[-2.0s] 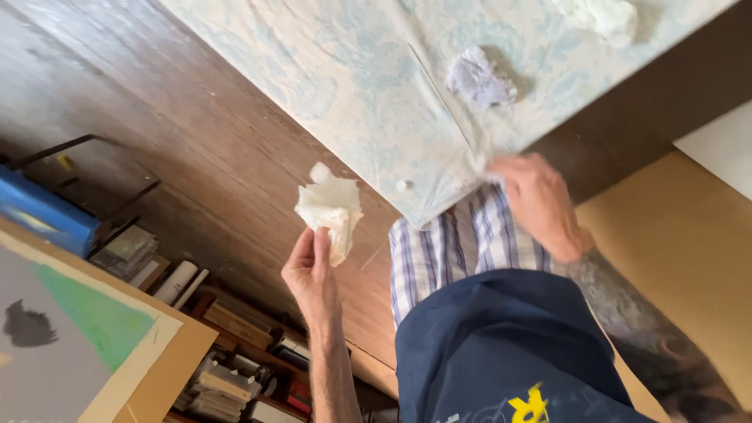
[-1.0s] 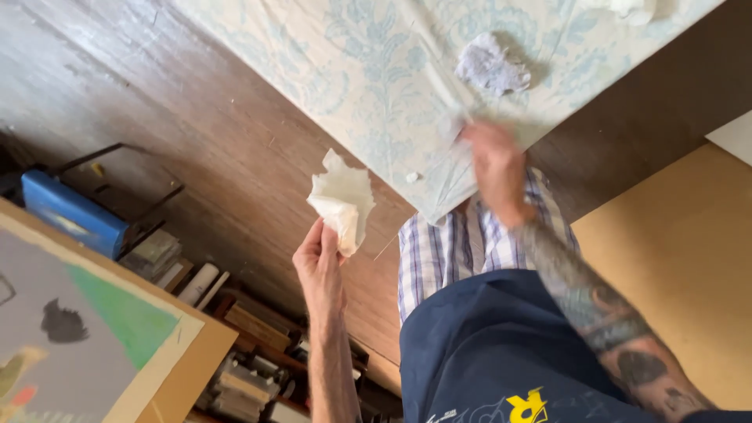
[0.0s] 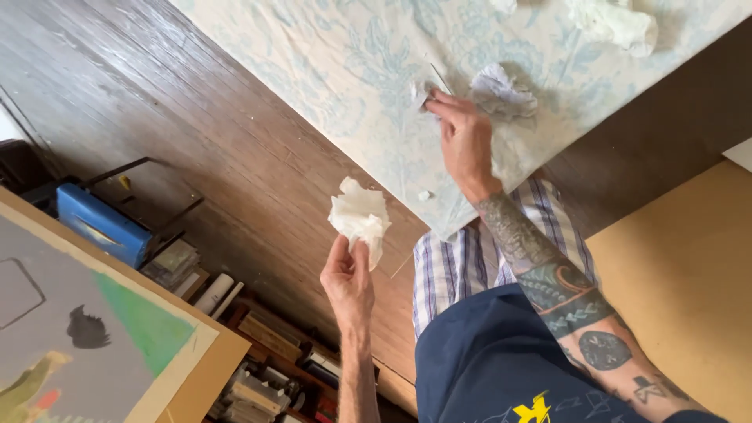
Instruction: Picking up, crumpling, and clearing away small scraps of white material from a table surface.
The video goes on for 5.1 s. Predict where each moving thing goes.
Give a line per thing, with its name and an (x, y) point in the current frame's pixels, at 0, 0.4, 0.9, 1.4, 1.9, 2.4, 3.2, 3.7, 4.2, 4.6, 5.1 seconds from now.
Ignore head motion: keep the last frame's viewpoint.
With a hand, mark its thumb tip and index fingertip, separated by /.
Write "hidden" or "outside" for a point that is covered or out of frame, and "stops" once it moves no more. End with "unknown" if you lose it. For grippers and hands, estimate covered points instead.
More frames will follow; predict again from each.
crumpled white paper towel: (360, 219) (356, 216) (358, 225) outside outside outside outside outside outside outside outside
clear glass pane: (417, 170) (416, 166) (405, 177) (304, 374) outside outside outside outside outside outside outside
crumpled greyish-white cloth: (422, 95) (408, 90) (547, 155) (483, 184) (426, 405) outside outside outside outside outside outside
left hand: (358, 247)/(352, 234) (361, 243)/(353, 233) (363, 246)/(363, 245) outside outside outside outside outside outside outside outside
right hand: (415, 123)/(399, 118) (433, 111)/(414, 101) (561, 142)/(552, 126) (483, 162)/(469, 172) (413, 392)/(397, 387) outside outside outside outside outside outside

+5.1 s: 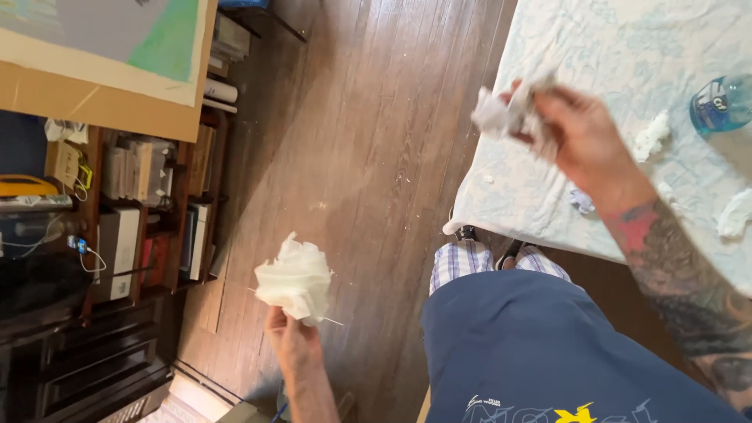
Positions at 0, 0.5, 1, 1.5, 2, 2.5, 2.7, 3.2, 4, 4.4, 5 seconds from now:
crumpled white paper towel: (294, 278) (296, 268) (313, 266) (331, 180) (403, 258) (411, 264) (413, 265) (408, 274) (415, 268) (416, 268) (409, 268)
clear glass pane: (370, 200) (360, 220) (375, 234) (373, 258) (418, 293) (423, 297) (426, 296) (429, 292) stops
crumpled greyish-white cloth: (517, 114) (448, 175) (458, 206) (464, 237) (493, 274) (487, 233) (483, 230) (543, 183) (485, 225) (482, 217) (504, 218)
left hand: (295, 304)/(290, 283) (292, 294)/(290, 274) (303, 281)/(301, 264) (316, 212)/(326, 203) (388, 252)/(381, 254) (397, 258)/(392, 264) (400, 258)/(396, 265) (397, 267)/(399, 273) (404, 263)/(405, 269) (404, 264)/(408, 269) (398, 266)/(404, 268)
right hand: (540, 93)/(519, 84) (467, 169)/(443, 159) (464, 202)/(457, 194) (469, 238)/(464, 231) (494, 272)/(487, 262) (500, 229)/(488, 218) (482, 234)/(478, 209) (534, 179)/(542, 166) (483, 229)/(475, 204) (481, 224)/(479, 192) (512, 204)/(495, 212)

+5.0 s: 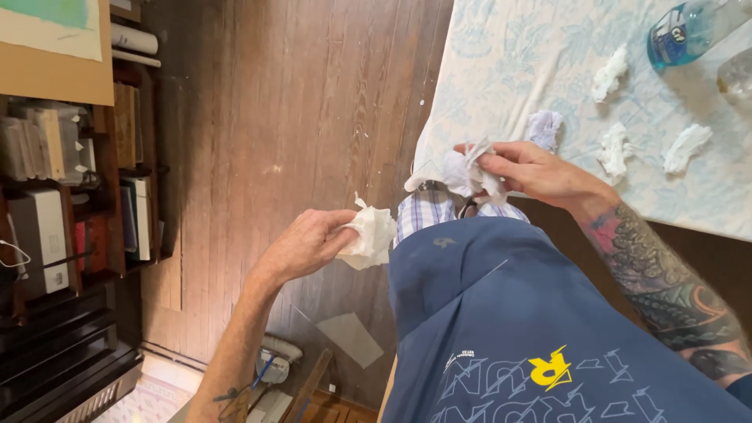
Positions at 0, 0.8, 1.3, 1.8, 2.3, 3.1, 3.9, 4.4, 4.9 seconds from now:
crumpled white paper towel: (369, 235) (349, 250) (257, 228) (278, 251) (337, 249) (334, 179) (340, 172) (335, 176) (317, 180)
clear glass pane: (394, 256) (380, 290) (307, 210) (322, 213) (369, 216) (373, 243) (384, 240) (381, 229) (370, 227)
crumpled greyish-white cloth: (468, 172) (522, 253) (463, 152) (385, 94) (386, 121) (388, 159) (391, 154) (390, 154) (471, 255)
left hand: (356, 234)/(363, 235) (337, 253)/(342, 254) (248, 250)/(244, 225) (268, 277)/(262, 253) (326, 273)/(326, 255) (324, 194)/(323, 189) (332, 166)/(348, 162) (328, 180)/(341, 174) (304, 183)/(311, 179)
right hand: (476, 154)/(459, 165) (515, 259)/(491, 222) (476, 141)/(453, 126) (397, 79)/(370, 75) (378, 126)/(369, 111) (386, 164)/(378, 146) (386, 156)/(377, 136) (381, 162)/(376, 138) (469, 265)/(453, 231)

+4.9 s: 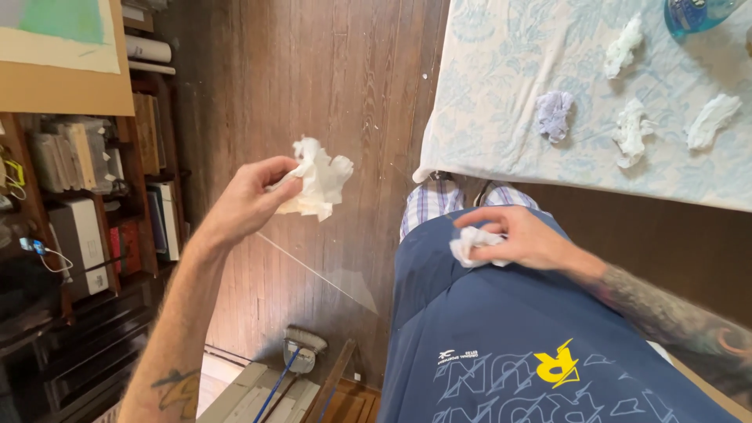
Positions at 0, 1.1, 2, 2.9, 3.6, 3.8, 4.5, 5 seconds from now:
crumpled white paper towel: (315, 180) (277, 283) (342, 220) (358, 205) (372, 205) (371, 203) (359, 208) (246, 201)
clear glass pane: (370, 223) (344, 255) (365, 266) (372, 260) (377, 256) (379, 252) (376, 253) (304, 211)
crumpled greyish-white cloth: (476, 246) (407, 158) (422, 204) (422, 216) (427, 209) (412, 185) (459, 238) (434, 170)
left hand: (302, 183)/(309, 178) (269, 294)/(262, 278) (324, 228)/(329, 215) (342, 201)/(356, 196) (357, 205)/(367, 203) (358, 206)/(367, 203) (343, 209)/(349, 208) (235, 211)/(249, 204)
right hand: (473, 256)/(457, 223) (410, 136)/(390, 145) (425, 207)/(405, 183) (412, 223)/(413, 218) (421, 217)/(420, 210) (408, 192)/(411, 188) (447, 245)/(455, 245) (446, 166)/(430, 163)

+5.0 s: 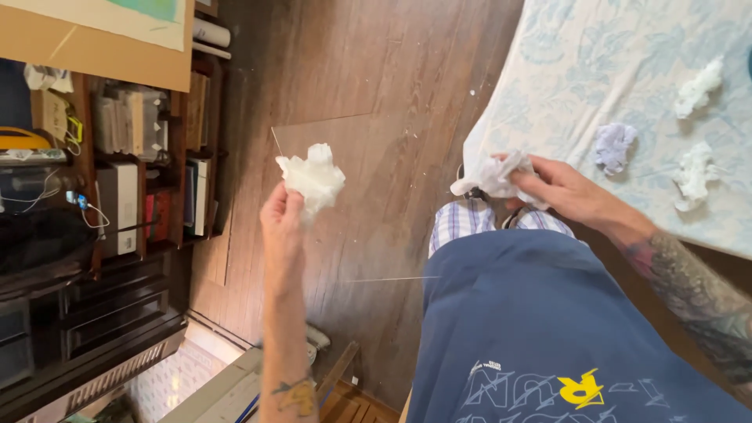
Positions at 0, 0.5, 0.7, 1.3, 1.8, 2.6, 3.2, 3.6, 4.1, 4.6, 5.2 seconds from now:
crumpled white paper towel: (311, 179) (336, 233) (343, 236) (280, 185) (404, 160) (377, 169) (383, 179) (373, 179) (342, 182) (301, 83) (428, 21)
clear glass pane: (364, 197) (396, 239) (406, 239) (397, 235) (411, 247) (412, 240) (405, 246) (412, 245) (397, 234) (377, 123) (496, 54)
crumpled greyish-white cloth: (498, 176) (475, 143) (463, 162) (439, 192) (445, 194) (440, 190) (439, 185) (417, 157) (491, 249) (608, 161) (659, 83)
left hand: (301, 187)/(313, 182) (325, 240)/(328, 228) (333, 245)/(336, 233) (281, 205)/(288, 201) (399, 168)/(401, 163) (370, 178)/(359, 179) (368, 172)/(365, 182) (364, 168)/(363, 180) (327, 179)/(342, 182) (286, 80)/(300, 70) (410, 14)/(421, 3)
right hand: (513, 173)/(494, 168) (477, 138)/(462, 144) (464, 153)/(444, 154) (436, 195)/(434, 203) (437, 198)/(436, 205) (438, 195)/(438, 202) (430, 192)/(432, 194) (403, 166)/(408, 162) (481, 260)/(487, 255) (604, 157)/(609, 156) (656, 86)/(683, 74)

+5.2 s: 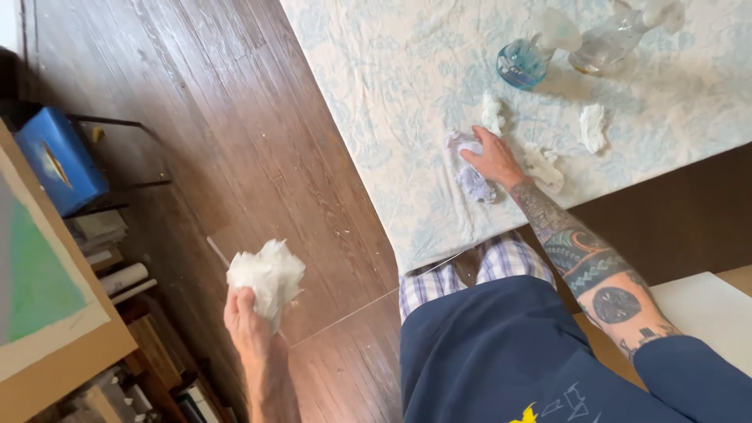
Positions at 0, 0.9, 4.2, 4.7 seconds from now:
crumpled white paper towel: (268, 278) outside hidden outside
clear glass pane: (335, 253) outside hidden outside
left hand: (251, 292)/(254, 270) outside unknown
right hand: (462, 152)/(472, 128) outside outside outside

